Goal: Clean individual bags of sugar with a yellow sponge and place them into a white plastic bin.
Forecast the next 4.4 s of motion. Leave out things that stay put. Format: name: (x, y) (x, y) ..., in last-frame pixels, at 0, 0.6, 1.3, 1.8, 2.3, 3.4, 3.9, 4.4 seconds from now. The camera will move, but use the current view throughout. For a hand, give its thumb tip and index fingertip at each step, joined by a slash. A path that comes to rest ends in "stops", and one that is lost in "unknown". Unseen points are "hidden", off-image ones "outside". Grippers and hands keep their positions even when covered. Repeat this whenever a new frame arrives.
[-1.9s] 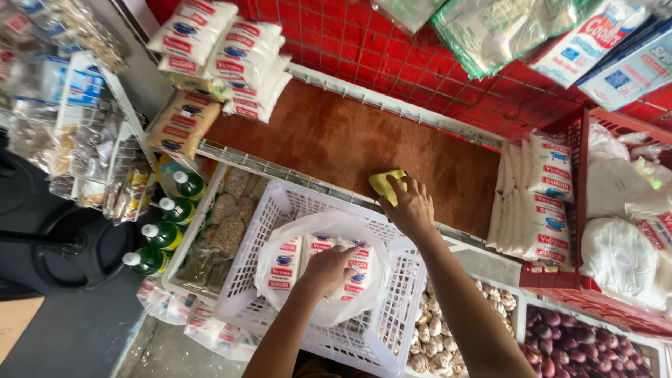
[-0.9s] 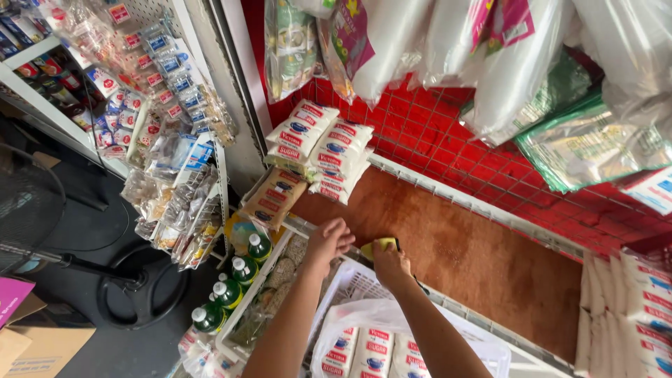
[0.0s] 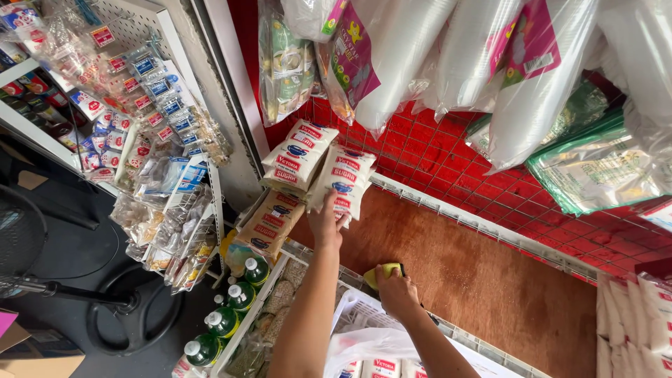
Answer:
yellow cleaning cloth: (380, 274) (382, 272) (426, 313) (445, 342) outside (479, 320) (501, 344) (501, 344)
bag of white sugar: (342, 178) (327, 251) (399, 337) (426, 366) outside outside outside outside
left hand: (333, 191)/(331, 198) (319, 260)/(313, 247) (417, 376)/(396, 328) outside/(428, 348) (322, 376)/(411, 323) (343, 366)/(399, 339) (347, 371)/(368, 313) (360, 375)/(355, 358)
right hand: (390, 294)/(379, 264) (388, 295)/(377, 267) (452, 351)/(439, 290) (476, 364)/(431, 312) outside (479, 316)/(494, 302) outside/(401, 344) outside/(419, 364)

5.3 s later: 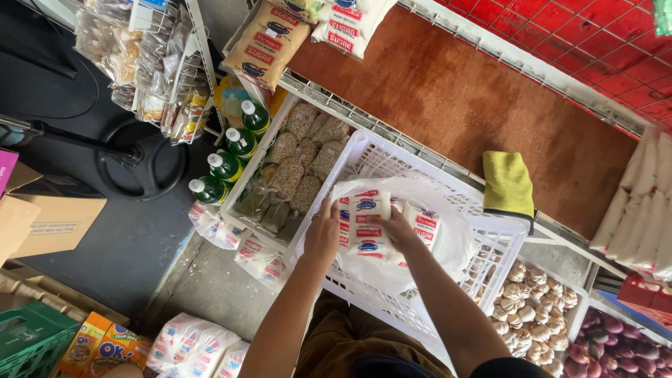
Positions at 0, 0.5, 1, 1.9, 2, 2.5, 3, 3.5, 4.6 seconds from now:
yellow cleaning cloth: (507, 186) (507, 186) (507, 186) (507, 186) (507, 186) (472, 149) (396, 115) stops
bag of white sugar: (370, 223) (351, 207) stops
bag of white sugar: (428, 78) (428, 78) (428, 78) (428, 78) (428, 78) (428, 78) (428, 78) outside outside
left hand: (332, 224)/(332, 200) (330, 228)/(330, 199) (328, 226)/(328, 200) (362, 208)/(367, 181) (382, 207)/(391, 182) (409, 220)/(423, 191) (374, 163)/(371, 142) (342, 2)/(348, 24) (314, 26)/(323, 28)
right hand: (366, 222)/(369, 210) (343, 212)/(351, 197) (335, 207)/(351, 195) (391, 191)/(390, 179) (436, 179)/(443, 161) (474, 169)/(481, 140) (402, 133)/(400, 112) (400, 131)/(394, 127) (402, 126)/(397, 120)

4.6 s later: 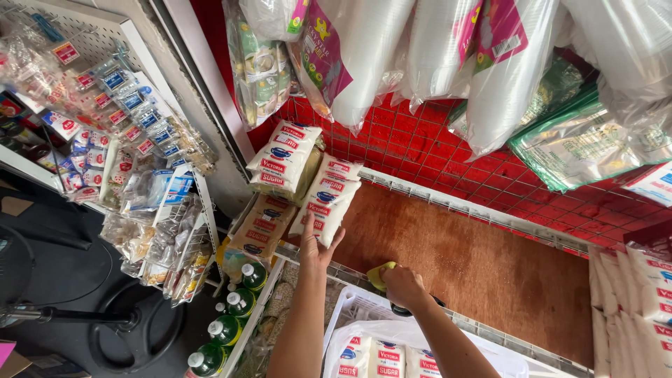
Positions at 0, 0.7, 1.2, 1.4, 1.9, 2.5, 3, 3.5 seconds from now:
yellow cleaning cloth: (381, 275) (398, 257) (440, 274) (428, 349) (483, 291) (507, 346) outside outside
bag of white sugar: (324, 207) (368, 296) outside outside outside outside outside outside
left hand: (312, 213)/(318, 211) (361, 287)/(346, 250) (449, 371)/(409, 314) (404, 365)/(390, 303) (386, 374)/(400, 340) (363, 329)/(363, 331) (300, 376)/(381, 333) outside/(375, 341)
right hand: (389, 281)/(384, 275) (398, 264)/(402, 247) (445, 286)/(437, 259) (446, 376)/(442, 335) (488, 312)/(484, 268) (487, 371)/(479, 305) outside outside/(389, 373)

